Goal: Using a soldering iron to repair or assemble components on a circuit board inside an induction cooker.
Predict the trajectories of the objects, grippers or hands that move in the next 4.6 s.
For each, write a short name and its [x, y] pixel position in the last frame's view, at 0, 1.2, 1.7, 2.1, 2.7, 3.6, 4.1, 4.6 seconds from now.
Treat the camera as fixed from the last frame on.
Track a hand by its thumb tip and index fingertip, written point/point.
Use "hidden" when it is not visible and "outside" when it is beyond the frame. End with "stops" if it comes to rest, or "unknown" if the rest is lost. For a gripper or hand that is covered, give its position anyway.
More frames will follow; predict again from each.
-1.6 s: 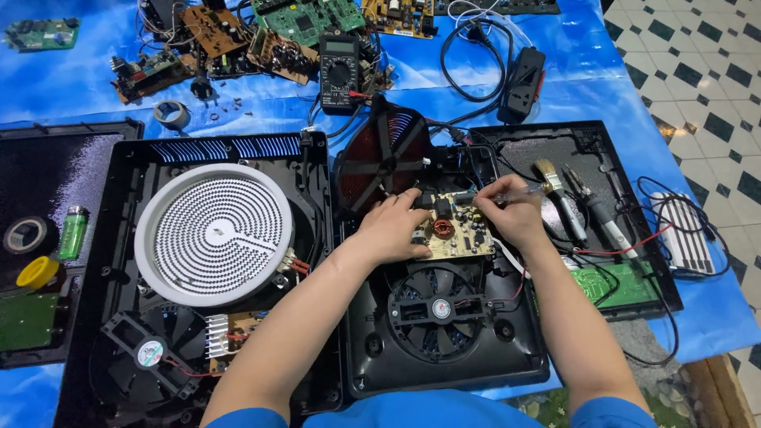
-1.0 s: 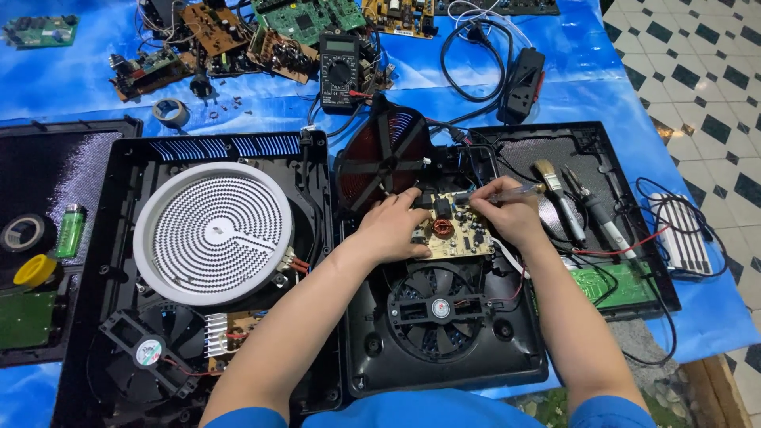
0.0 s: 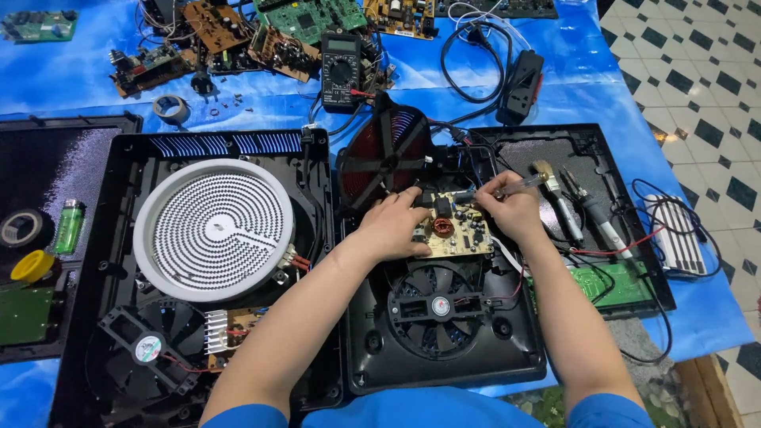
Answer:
clear-handled tester screwdriver with brass cap: [514, 188] [492, 184] [496, 180] [495, 175] [495, 187] [495, 187] [496, 186] [491, 192]
right hand: [479, 195]/[485, 192] [464, 198]/[468, 195] [479, 192]/[478, 191] [474, 195]/[475, 189] [469, 205]/[472, 199] [470, 203]/[474, 199] [474, 202]/[477, 200] [470, 203]/[477, 208]

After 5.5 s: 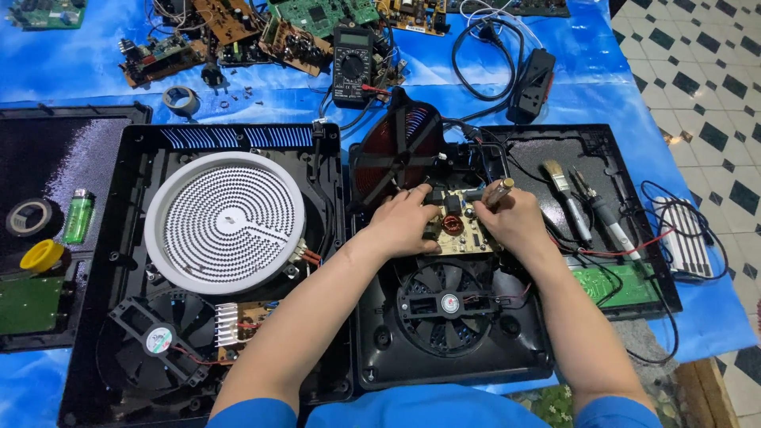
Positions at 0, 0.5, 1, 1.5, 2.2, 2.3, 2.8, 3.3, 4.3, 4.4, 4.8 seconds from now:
clear-handled tester screwdriver with brass cap: [496, 194] [494, 191] [506, 189] [502, 191] [503, 200] [502, 202] [514, 197] [501, 204] [503, 206] [499, 208] [505, 204]
right hand: [477, 204]/[487, 203] [475, 201]/[488, 203] [482, 198]/[490, 202] [475, 204]/[481, 204] [476, 209]/[484, 207] [478, 211]/[481, 207] [485, 213]/[493, 206] [478, 214]/[486, 212] [481, 213]/[488, 215] [478, 214]/[485, 213] [479, 216]/[490, 219]

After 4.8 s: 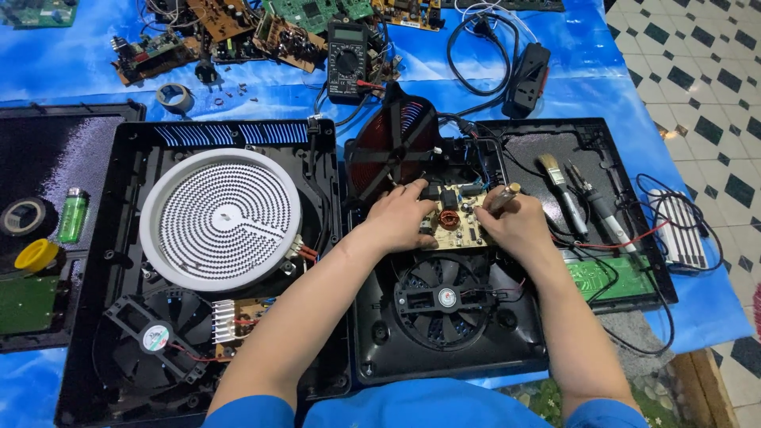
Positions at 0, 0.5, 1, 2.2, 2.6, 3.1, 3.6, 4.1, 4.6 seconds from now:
clear-handled tester screwdriver with brass cap: [502, 199] [503, 197] [505, 198] [489, 200] [492, 203] [500, 211] stops
left hand: [435, 244]/[433, 208] [434, 245]/[432, 210] [436, 244]/[433, 210] [436, 245]/[431, 209] [432, 248]/[429, 217] [434, 259]/[429, 225] stops
right hand: [476, 210]/[487, 214] [475, 215]/[485, 214] [476, 213]/[485, 214] [464, 211]/[470, 210] [465, 216]/[474, 215] stops

